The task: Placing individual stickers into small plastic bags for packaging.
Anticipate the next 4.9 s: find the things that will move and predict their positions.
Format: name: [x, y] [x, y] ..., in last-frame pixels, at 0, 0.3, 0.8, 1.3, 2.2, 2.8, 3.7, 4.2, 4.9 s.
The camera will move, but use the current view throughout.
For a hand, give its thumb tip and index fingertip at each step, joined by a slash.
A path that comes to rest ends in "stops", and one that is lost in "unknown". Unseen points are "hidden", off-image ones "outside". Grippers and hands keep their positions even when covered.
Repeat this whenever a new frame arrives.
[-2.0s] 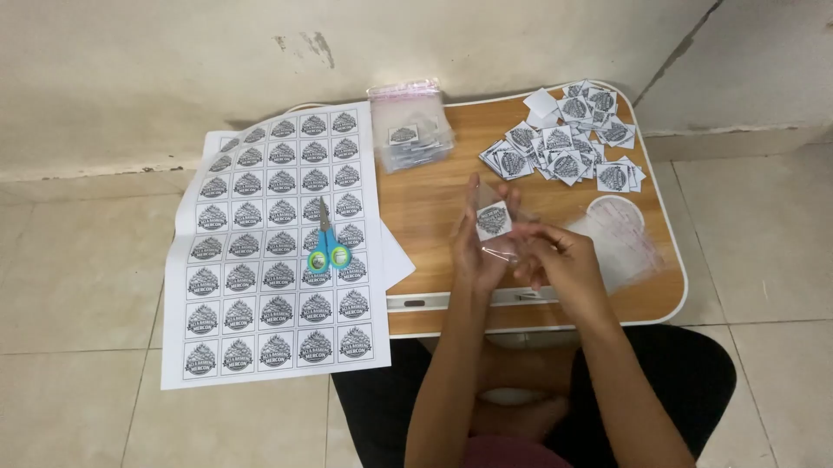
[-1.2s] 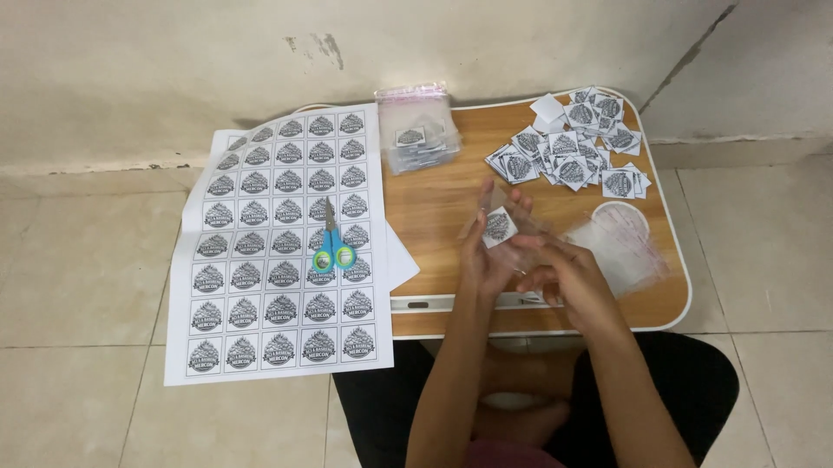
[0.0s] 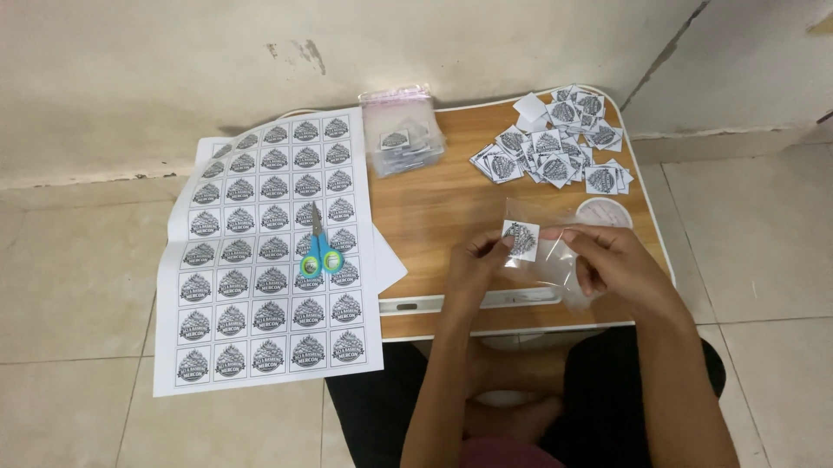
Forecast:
clear plastic bag: [547, 247] [534, 232] [543, 222] [423, 147] [403, 120] [405, 127] stops
square logo sticker: [519, 239] [506, 232] [523, 246] [413, 172] [408, 134] stops
left hand: [513, 240]/[510, 235] [502, 232]/[502, 230] [521, 240]/[511, 235] [394, 163]/[391, 164] [423, 139]/[410, 120] [513, 223]/[507, 200] [565, 297]/[561, 277] [566, 293]/[552, 275] [566, 293]/[554, 277]
right hand: [573, 236]/[552, 231] [586, 223]/[575, 207] [539, 254]/[536, 254] [561, 258]/[556, 246] [583, 259]/[575, 250] [608, 258]/[622, 256] [608, 250]/[628, 252] [605, 252]/[632, 242] [612, 259]/[618, 257]

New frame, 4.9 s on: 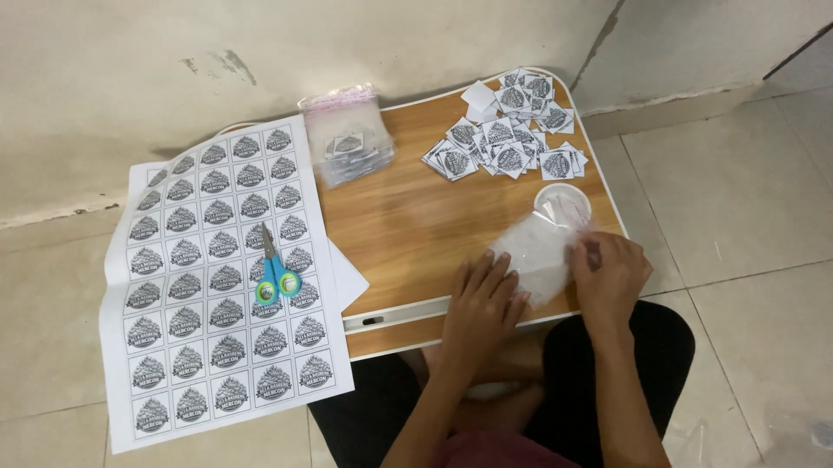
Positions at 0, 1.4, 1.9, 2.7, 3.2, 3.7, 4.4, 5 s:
clear plastic bag: [544, 247] [523, 287] [508, 305] [470, 294] [497, 304] [519, 312] [519, 312] [468, 280]
left hand: [529, 291]/[517, 273] [493, 290]/[488, 304] [493, 299]/[454, 263] [457, 280]/[472, 242] [506, 290]/[503, 279] [525, 312]/[520, 304] [544, 325]/[539, 308] [452, 258]/[434, 217]
right hand: [575, 245]/[581, 243] [543, 288]/[540, 288] [548, 292]/[541, 280] [541, 327]/[511, 300] [588, 302]/[513, 277] [586, 300]/[527, 249] [598, 305]/[525, 251] [556, 281]/[511, 263]

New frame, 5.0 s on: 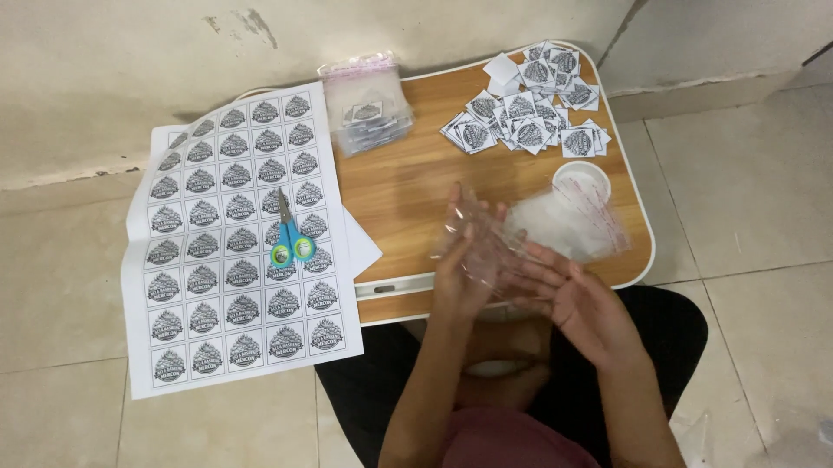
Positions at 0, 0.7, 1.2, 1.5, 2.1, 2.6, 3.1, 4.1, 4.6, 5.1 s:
clear plastic bag: [487, 250] [471, 229] [474, 228] [478, 229] [478, 231] [476, 239] [477, 235] [493, 244] [531, 260] [547, 264]
square logo sticker: hidden hidden [545, 210] [498, 241] [475, 235] [464, 230] [461, 219] [468, 236] [493, 258] [506, 280]
left hand: [472, 230]/[455, 190] [441, 203]/[434, 178] [436, 201]/[432, 177] [439, 201]/[433, 176] [440, 203]/[439, 174] [448, 213]/[455, 173] [462, 224]/[472, 177] [449, 227]/[467, 196] [468, 248]/[491, 221] [486, 258]/[489, 234]
right hand: [576, 257]/[530, 239] [541, 158]/[545, 146] [566, 219]/[562, 217] [515, 249]/[506, 252] [541, 258]/[508, 249] [526, 263]/[489, 250] [527, 262]/[487, 248] [525, 308]/[563, 259] [582, 276]/[576, 273] [594, 282]/[565, 245]

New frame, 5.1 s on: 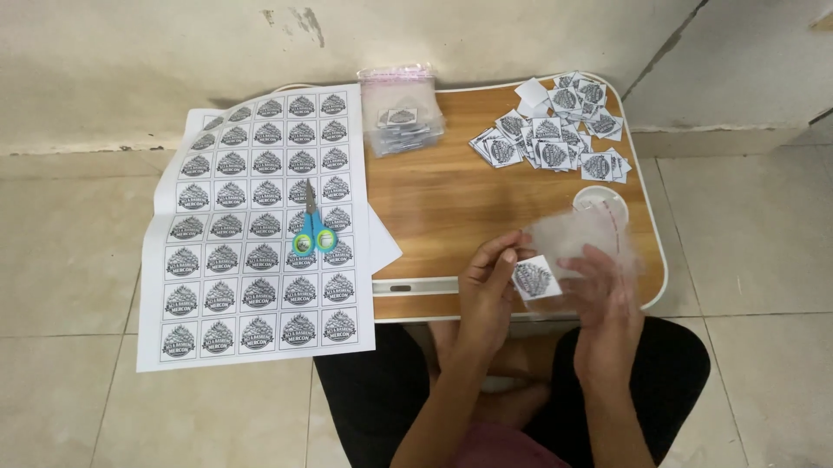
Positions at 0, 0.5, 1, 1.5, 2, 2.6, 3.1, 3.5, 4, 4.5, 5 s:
clear plastic bag: [577, 265] [562, 228] [475, 179] [401, 79] [415, 99] [416, 87] [412, 97] stops
square logo sticker: [534, 278] [534, 262] [472, 208] [399, 98] [408, 111] stops
left hand: [512, 256]/[516, 235] [498, 251]/[501, 230] [451, 206]/[454, 214] [381, 93]/[383, 110] [393, 100]/[368, 91] [470, 142]/[457, 106] [554, 249]/[529, 258] [544, 253]/[528, 254] [544, 252]/[530, 256] stops
right hand: [621, 286]/[590, 252] [548, 284]/[554, 273] [554, 281]/[550, 272] [587, 272]/[581, 262] [638, 273]/[632, 269] [632, 254]/[638, 237] [601, 250]/[617, 241] [629, 236]/[650, 233] [627, 232]/[639, 237] [646, 224]/[653, 228] [626, 230]/[630, 232]

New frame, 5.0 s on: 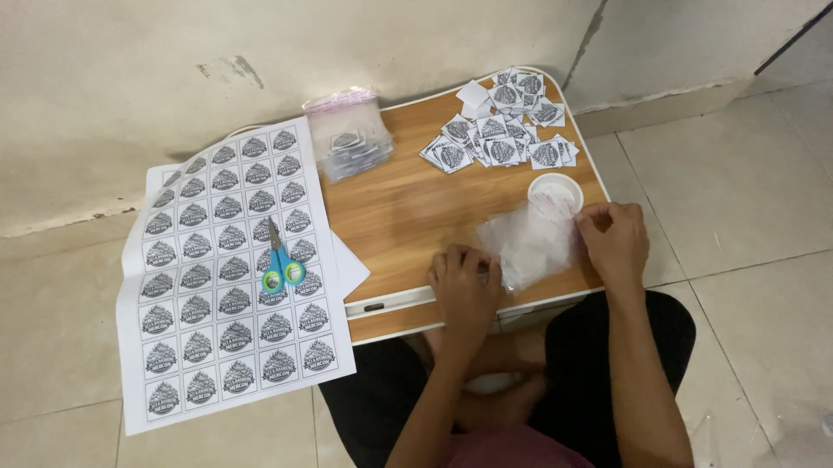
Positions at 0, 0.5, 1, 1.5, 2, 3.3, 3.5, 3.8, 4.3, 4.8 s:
clear plastic bag: [534, 239] [555, 216] [484, 242] [468, 242] [480, 246] [445, 246] [444, 243] [453, 249] [465, 253] [472, 262]
left hand: [497, 260]/[487, 267] [496, 253]/[483, 259] [489, 255]/[482, 233] [469, 241]/[458, 268] [489, 254]/[483, 269] [442, 250]/[446, 219] [441, 249]/[443, 215] [447, 259]/[460, 216] [429, 251]/[436, 215] [457, 259]/[479, 234]
right hand: [580, 219]/[586, 220] [617, 204]/[623, 198] [548, 224]/[556, 222] [541, 248]/[524, 252] [501, 265]/[497, 263] [506, 270]/[498, 237] [500, 307]/[510, 233] [525, 263]/[489, 240] [539, 255]/[480, 243] [545, 247]/[487, 218]

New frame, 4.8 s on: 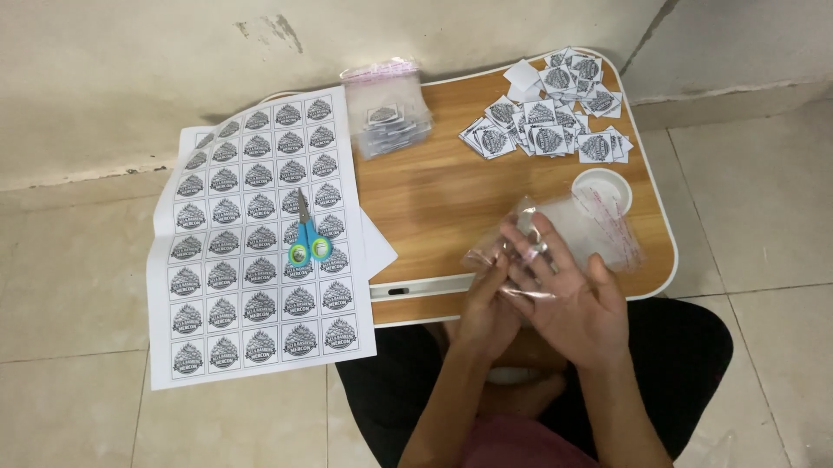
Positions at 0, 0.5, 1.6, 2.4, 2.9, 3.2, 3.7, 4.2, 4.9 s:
clear plastic bag: [518, 257] [501, 235] [504, 210] [498, 212] [500, 214] [502, 218] [533, 210] [570, 220] [567, 197]
square logo sticker: hidden hidden [545, 141] [521, 222] [493, 207] [492, 207] [513, 188] [546, 209] [524, 190]
left hand: [499, 252]/[522, 227] [483, 215]/[473, 178] [454, 177]/[450, 152] [456, 176]/[453, 148] [467, 182]/[469, 143] [472, 186]/[482, 146] [478, 162]/[500, 154] [523, 193]/[532, 199] [515, 197]/[523, 194]
right hand: [600, 250]/[535, 211] [579, 238]/[518, 221] [556, 139]/[562, 135] [545, 225]/[540, 218] [539, 216]/[516, 220] [542, 202]/[509, 214] [547, 220]/[537, 196] [586, 221]/[571, 214] [629, 205]/[611, 207]

